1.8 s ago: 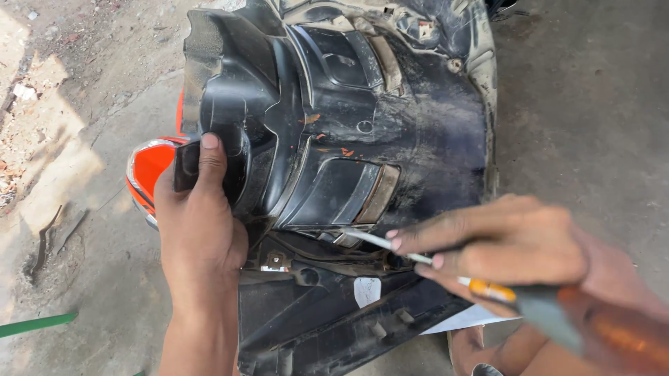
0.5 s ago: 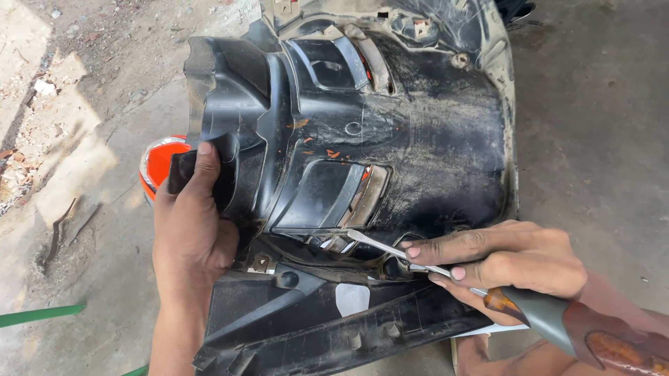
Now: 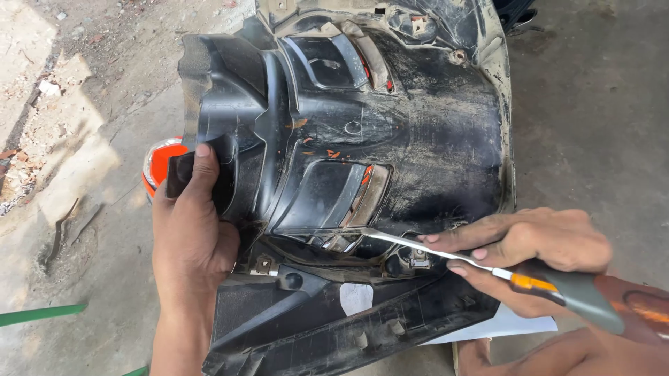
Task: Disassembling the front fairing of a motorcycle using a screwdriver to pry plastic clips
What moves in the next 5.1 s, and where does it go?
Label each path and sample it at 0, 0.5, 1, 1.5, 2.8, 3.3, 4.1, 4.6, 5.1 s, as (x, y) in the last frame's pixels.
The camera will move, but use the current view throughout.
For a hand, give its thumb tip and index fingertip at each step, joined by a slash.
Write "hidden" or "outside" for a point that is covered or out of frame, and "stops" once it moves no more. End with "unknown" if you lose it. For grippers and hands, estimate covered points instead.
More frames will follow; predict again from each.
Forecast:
black and orange fairing panel: (366, 178) (357, 180) (365, 182) (373, 159) (385, 174) (390, 171) (392, 174) (389, 177) (356, 180)
orange and grey screwdriver: (533, 285) (516, 248) (450, 360) (453, 311) (437, 340) (423, 337) (404, 324) (401, 330) (477, 269)
left hand: (199, 149)/(218, 153) (204, 155)/(219, 142) (220, 154)/(216, 145) (201, 156)/(207, 129) (218, 154)/(238, 146) (233, 156)/(242, 136) (260, 161)/(267, 143) (265, 165)/(275, 154) (313, 210)/(300, 162)
right hand: (449, 270)/(487, 264) (444, 271)/(469, 254) (409, 334)/(472, 343) (378, 299)/(412, 299) (395, 330)/(434, 324) (378, 317)/(383, 307) (373, 329)/(406, 324) (377, 335)/(407, 327) (423, 290)/(426, 281)

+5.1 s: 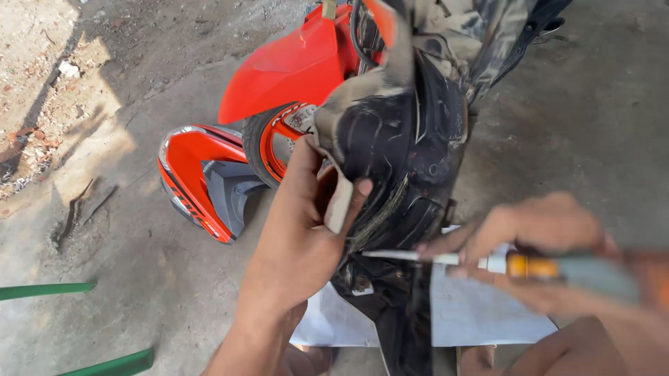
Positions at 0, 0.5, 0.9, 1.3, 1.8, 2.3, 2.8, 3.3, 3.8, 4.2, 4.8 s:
black and orange fairing panel: (418, 167) (440, 160) (439, 160) (440, 163) (442, 164) (433, 164) (428, 164) (429, 167) (431, 166) (445, 166) (444, 150)
orange and grey screwdriver: (533, 266) (509, 219) (513, 228) (513, 228) (499, 242) (490, 233) (491, 228) (512, 241) (503, 266) (505, 224) (469, 181)
left hand: (369, 194)/(362, 144) (382, 201)/(377, 181) (381, 201)/(383, 163) (388, 200)/(387, 164) (383, 199)/(385, 158) (376, 199)/(376, 157) (382, 201)/(386, 175) (383, 209)/(391, 176) (386, 202)/(394, 175) (392, 224)/(403, 180) (404, 214)/(411, 181)
right hand: (470, 283)/(478, 274) (442, 252)/(464, 238) (450, 261)/(470, 247) (449, 265)/(471, 248) (428, 274)/(450, 263) (409, 271)/(438, 256) (414, 275)/(442, 261) (435, 275)/(460, 257) (420, 277)/(450, 267) (439, 271)/(458, 247) (417, 255)/(421, 175)

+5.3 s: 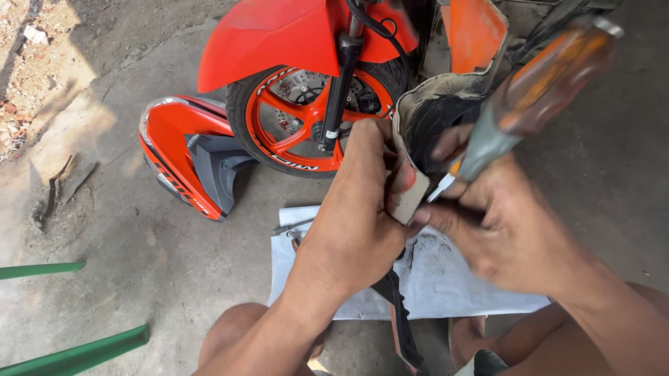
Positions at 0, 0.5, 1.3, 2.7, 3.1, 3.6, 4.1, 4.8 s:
black and orange fairing panel: (444, 115) (438, 118) (434, 146) (441, 129) (440, 127) (453, 128) (443, 136) (435, 146)
orange and grey screwdriver: (486, 144) (487, 143) (460, 337) (501, 156) (487, 175) (491, 183) (514, 250) (604, 205)
left hand: (410, 210)/(404, 155) (422, 216)/(396, 145) (369, 155)/(366, 107) (388, 168)/(389, 136) (388, 169)/(393, 135) (384, 173)/(387, 122) (377, 166)/(379, 100) (381, 176)/(377, 146)
right hand: (421, 225)/(430, 155) (420, 224)/(433, 161) (401, 304)/(435, 308) (423, 215)/(443, 186) (408, 233)/(427, 207) (413, 238)/(435, 210) (408, 265)/(443, 243) (532, 214)/(532, 155)

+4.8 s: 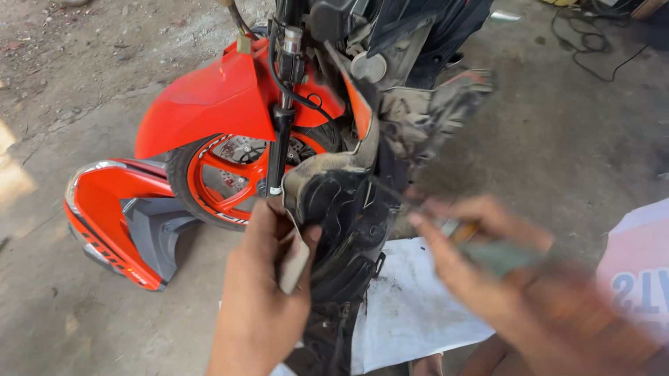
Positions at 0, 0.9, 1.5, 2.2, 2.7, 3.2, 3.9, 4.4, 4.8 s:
black and orange fairing panel: (355, 214) (359, 209) (359, 207) (348, 218) (359, 251) (374, 245) (383, 242) (372, 245) (371, 242)
orange and grey screwdriver: (486, 253) (418, 292) (394, 276) (517, 171) (499, 145) (519, 139) (495, 146) (498, 139) (475, 161)
left hand: (313, 242)/(307, 217) (321, 243)/(308, 211) (327, 275)/(320, 219) (295, 260)/(306, 239) (314, 249)/(313, 241) (331, 281)/(332, 262) (332, 286)/(347, 262) (322, 288)/(340, 257) (322, 285)/(329, 258)
right hand: (440, 263)/(432, 215) (387, 236)/(405, 252) (378, 228)/(378, 219) (437, 175)/(474, 159) (546, 113)/(479, 141) (532, 117)/(509, 116) (465, 132)/(481, 131) (479, 122)/(506, 115) (447, 161)/(465, 138)

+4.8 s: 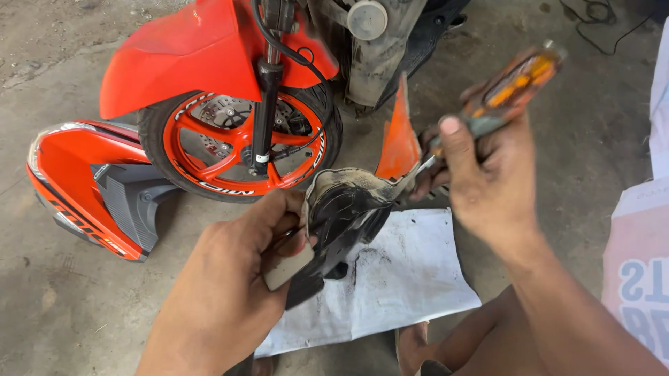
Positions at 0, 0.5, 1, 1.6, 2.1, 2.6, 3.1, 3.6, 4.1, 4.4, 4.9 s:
black and orange fairing panel: (355, 214) (357, 207) (352, 196) (347, 195) (355, 198) (323, 187) (332, 188) (322, 191) (329, 185) (349, 181) (391, 233)
orange and grey screwdriver: (476, 125) (517, 99) (521, 115) (491, 126) (480, 120) (473, 138) (462, 127) (477, 127) (537, 102) (521, 88) (401, 175)
left hand: (299, 262)/(308, 232) (300, 247)/(305, 228) (300, 259)/(302, 211) (282, 285)/(303, 208) (287, 296)/(310, 216) (250, 221)/(251, 192) (279, 226)/(282, 203) (259, 224)/(267, 194) (184, 201)/(193, 162) (219, 223)/(196, 132) (328, 197)/(343, 151)
right hand: (445, 124)/(467, 98) (525, 74)/(549, 62) (539, 81)/(538, 77) (437, 141)/(497, 104) (430, 142)/(484, 95) (425, 166)/(446, 132) (410, 146)/(417, 154) (416, 145)/(429, 144) (508, 87)/(504, 74) (474, 89)/(493, 71) (398, 178)/(410, 148)

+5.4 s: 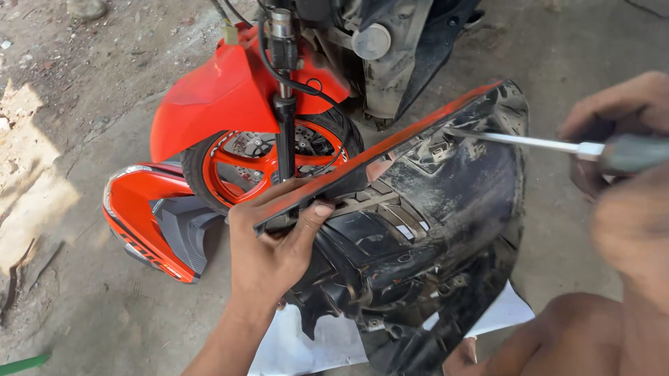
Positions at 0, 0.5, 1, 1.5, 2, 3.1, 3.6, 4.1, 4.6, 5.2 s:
black and orange fairing panel: (397, 230) (379, 236) (376, 232) (367, 235) (371, 238) (368, 238) (363, 230) (368, 238) (361, 224) (363, 229)
orange and grey screwdriver: (612, 154) (547, 204) (526, 220) (559, 235) (549, 242) (538, 207) (500, 234) (500, 235) (487, 241) (501, 190)
left hand: (330, 207)/(323, 186) (331, 202)/(322, 179) (341, 234)/(337, 198) (331, 248)/(336, 198) (335, 270)/(344, 210) (331, 266)/(337, 206) (330, 241)/(332, 192) (332, 251)/(336, 197) (327, 224)/(323, 189) (325, 239)/(326, 194)
right hand: (597, 166)/(567, 150) (502, 227)/(443, 196) (436, 215)/(423, 201) (465, 241)/(454, 229) (451, 245)/(440, 233) (448, 227)/(438, 217) (409, 234)/(398, 229) (409, 237)/(396, 231) (400, 233)/(388, 225) (417, 201)/(410, 203)

